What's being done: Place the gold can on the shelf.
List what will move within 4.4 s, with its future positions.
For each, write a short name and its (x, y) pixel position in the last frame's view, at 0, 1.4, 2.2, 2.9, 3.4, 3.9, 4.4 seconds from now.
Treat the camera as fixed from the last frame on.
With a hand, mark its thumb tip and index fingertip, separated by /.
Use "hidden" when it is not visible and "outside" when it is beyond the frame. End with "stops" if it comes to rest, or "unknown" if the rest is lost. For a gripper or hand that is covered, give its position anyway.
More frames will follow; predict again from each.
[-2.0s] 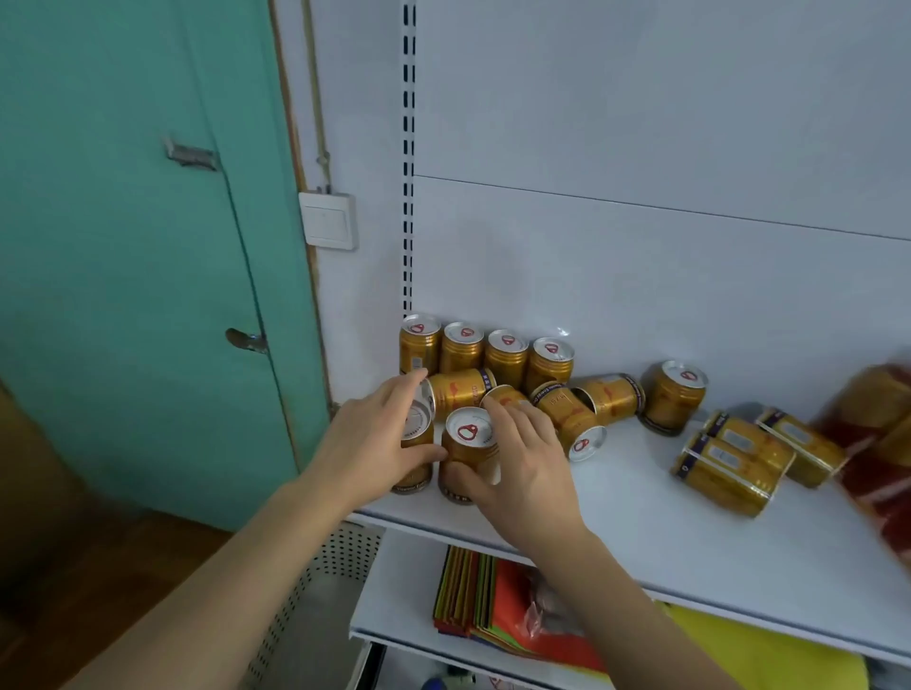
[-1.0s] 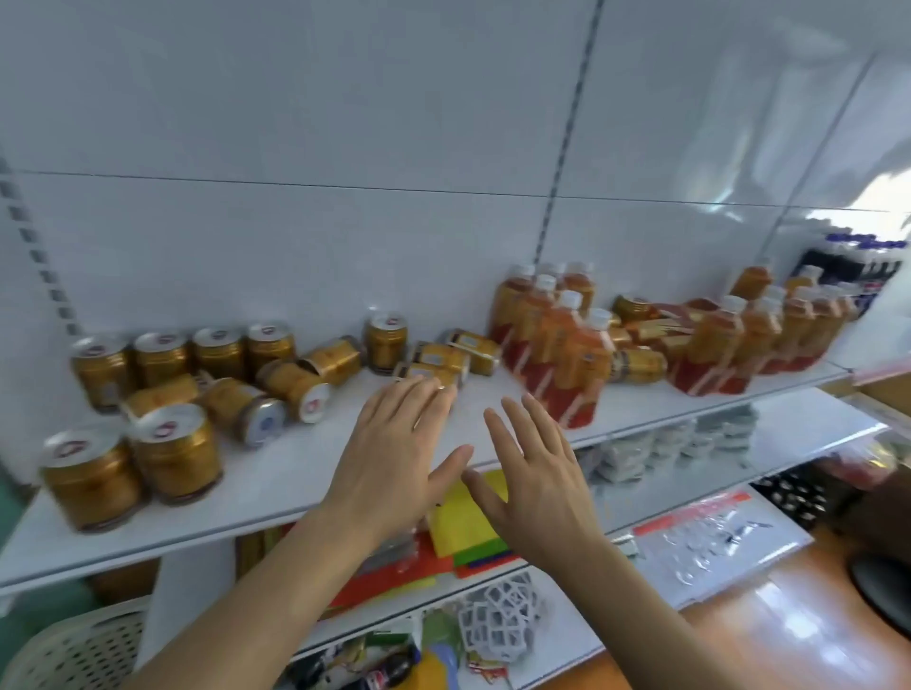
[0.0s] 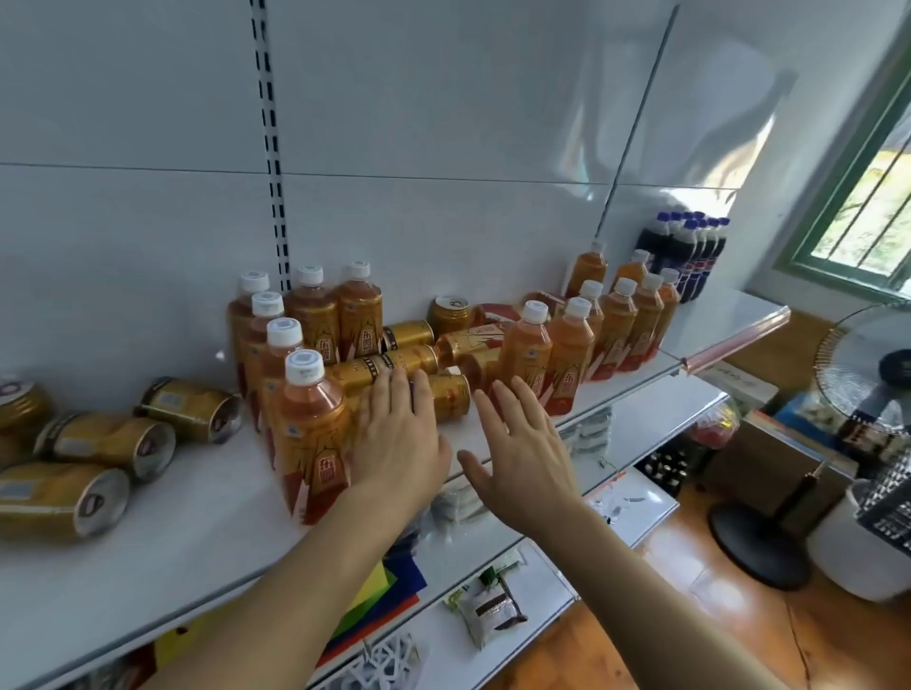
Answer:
gold can: hidden (433, 431) (351, 552) outside outside outside outside
gold can: (446, 396) (483, 415) (414, 498) outside outside outside outside
left hand: (447, 428)/(416, 365) (420, 468)/(421, 405) (368, 532)/(289, 496) outside outside outside (58, 629)/(39, 518)
right hand: (457, 450)/(480, 389) (482, 449)/(481, 398) (398, 525)/(393, 449) outside outside outside (125, 620)/(196, 518)

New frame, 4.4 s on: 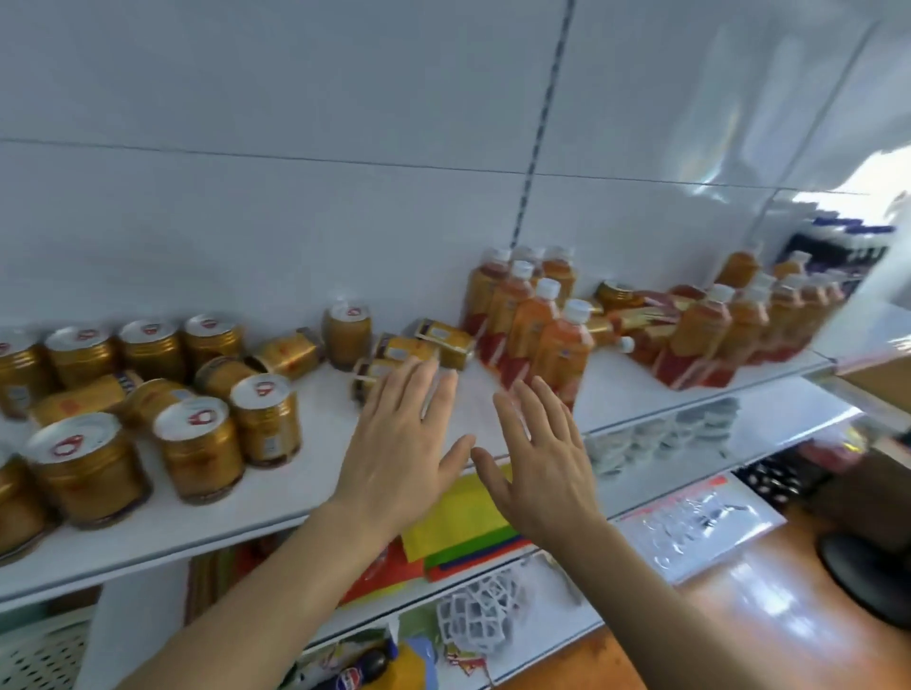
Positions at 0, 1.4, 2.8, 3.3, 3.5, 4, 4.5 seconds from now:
gold can: hidden (543, 340) (556, 345) (584, 339) (596, 342) (622, 364) (630, 435)
gold can: hidden (602, 330) (631, 352) (630, 353) (630, 354) (641, 360) (641, 422)
left hand: (469, 438)/(443, 378) (573, 353)/(556, 309) (576, 360)/(550, 327) (605, 347)/(567, 309) (620, 343)/(574, 315) (642, 367)/(595, 336) (670, 439)/(594, 406)
right hand: (479, 449)/(505, 401) (603, 358)/(604, 315) (621, 351)/(628, 309) (620, 361)/(633, 318) (621, 367)/(634, 325) (634, 385)/(652, 340) (632, 455)/(646, 385)

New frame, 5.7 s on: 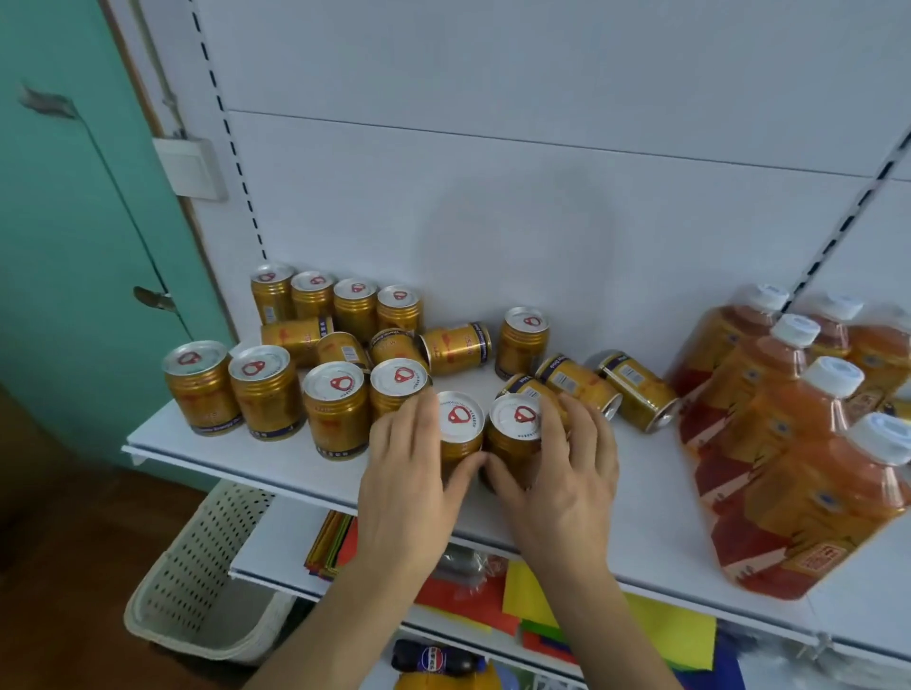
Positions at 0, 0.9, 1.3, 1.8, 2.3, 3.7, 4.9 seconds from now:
left hand: (481, 456)/(432, 401) (688, 544)/(681, 457) outside outside outside outside outside
right hand: (496, 456)/(551, 408) (686, 577)/(772, 522) outside outside outside outside outside

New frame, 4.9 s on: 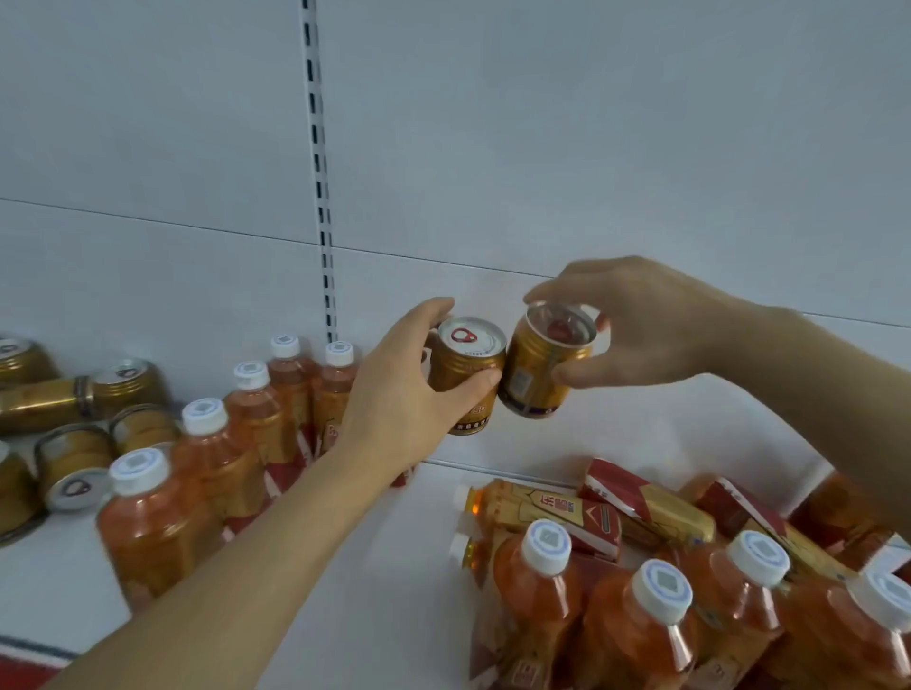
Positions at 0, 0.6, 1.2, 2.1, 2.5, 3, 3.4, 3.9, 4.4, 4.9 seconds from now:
gold can: (465, 373) outside outside outside outside stops
gold can: (545, 359) outside outside (49, 540) outside stops
left hand: (492, 377)/(451, 303) outside outside outside outside outside outside outside outside outside
right hand: (556, 373)/(521, 307) outside outside (35, 554)/(97, 454) outside outside outside outside outside outside

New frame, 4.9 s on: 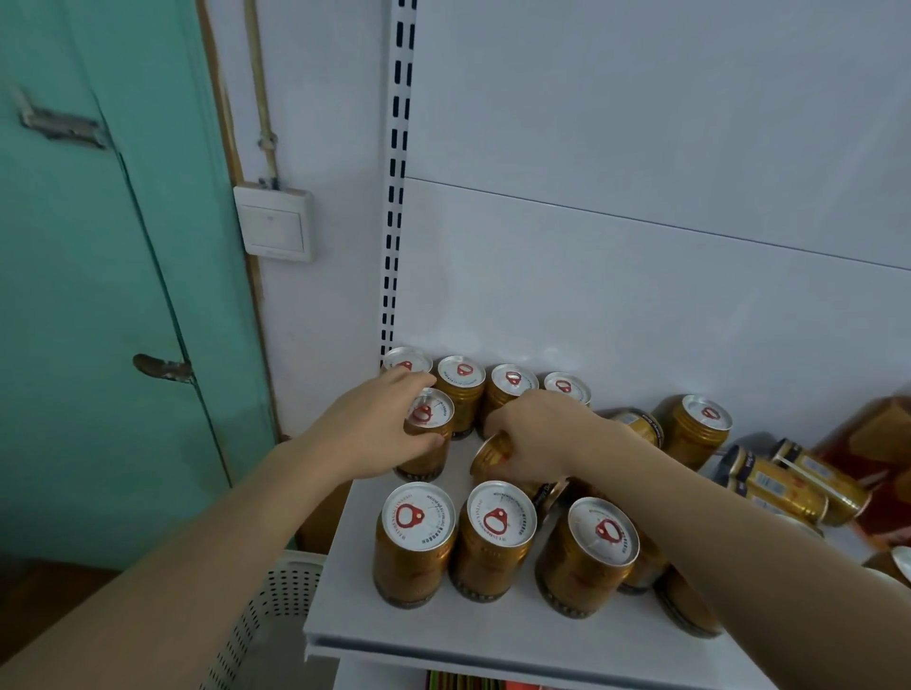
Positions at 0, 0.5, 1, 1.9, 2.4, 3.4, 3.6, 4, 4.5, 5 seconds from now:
gold can: (426, 431) (409, 430) (406, 427) stops
gold can: (505, 461) (472, 436) (461, 438) (459, 426) stops
gold can: (582, 457) (582, 457) (582, 457) (582, 478) (597, 458) (567, 449) stops
gold can: (636, 428) (636, 428) (633, 433) (627, 443) (615, 447) (630, 446) stops
gold can: hidden hidden hidden hidden hidden (775, 510) (775, 510) (788, 525) (769, 504) (721, 491)
gold can: (774, 487) (774, 487) (774, 487) (774, 487) (774, 487) (774, 487) (774, 487) (789, 485) (754, 478) (744, 484)
left hand: (447, 435)/(439, 367) (430, 432)/(421, 359) (488, 410)/(480, 354) (572, 478)/(620, 457) (589, 492)/(590, 439) (704, 460)/(694, 421) (761, 504)/(767, 461) (840, 531)/(777, 493) (777, 490)/(743, 487) (744, 498)/(711, 453)
right hand: (477, 472)/(492, 451) (474, 443)/(498, 420) (553, 419)/(559, 390) (639, 463)/(607, 426) (608, 483)/(578, 417) (721, 438)/(707, 390) (808, 486)/(790, 449) (829, 508)/(800, 479) (776, 512)/(790, 499) (762, 522)/(760, 469)

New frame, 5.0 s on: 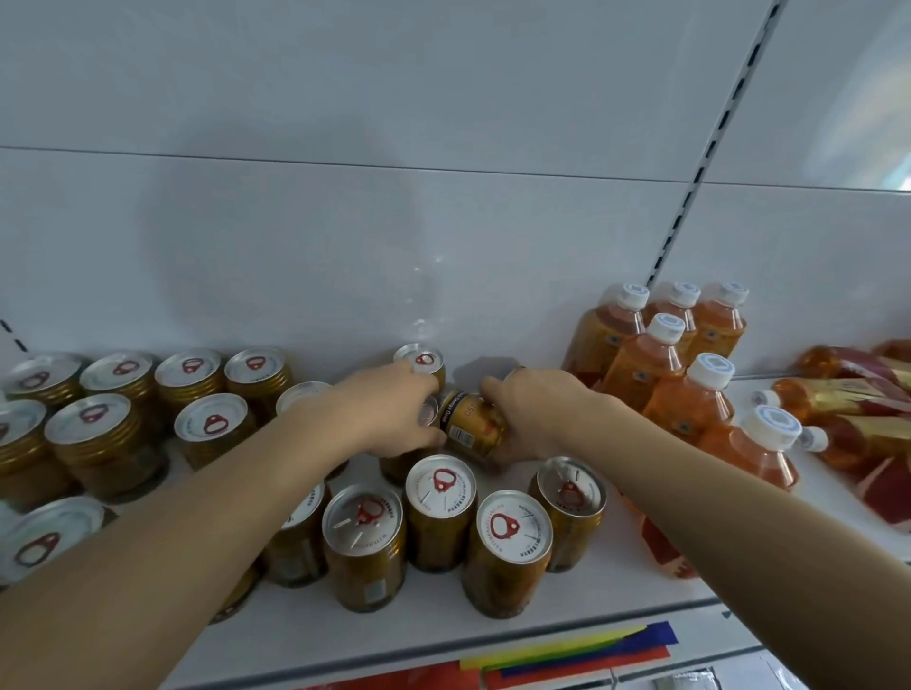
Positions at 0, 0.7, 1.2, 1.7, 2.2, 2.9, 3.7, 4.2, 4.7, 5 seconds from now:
gold can: (50, 543) (50, 543) (50, 543) (50, 543) (50, 543) (50, 543) (50, 543) (50, 543) outside outside
gold can: (98, 575) (98, 575) (98, 575) (98, 575) (98, 575) (98, 575) (98, 575) (98, 575) (67, 554) (82, 513)
gold can: (20, 452) (20, 452) (20, 452) (20, 452) (20, 452) (20, 452) (48, 449) outside stops
gold can: (102, 445) (102, 445) (102, 445) (102, 445) (102, 445) (102, 445) (60, 452) outside stops
gold can: hidden (542, 407) (532, 392) (526, 399) (524, 396) stops
left hand: (449, 441)/(437, 399) (489, 425)/(479, 388) (487, 424)/(481, 399) (485, 420)/(478, 373) (333, 401)/(317, 342) outside (56, 458)/(57, 379) outside outside outside
right hand: (488, 459)/(492, 404) (521, 369)/(535, 356) (536, 407)/(524, 359) (521, 387)/(497, 331) (385, 399)/(389, 339) outside/(87, 430) (97, 444)/(134, 422) (25, 485)/(100, 446) (42, 599)/(87, 523) (58, 546)/(99, 484)

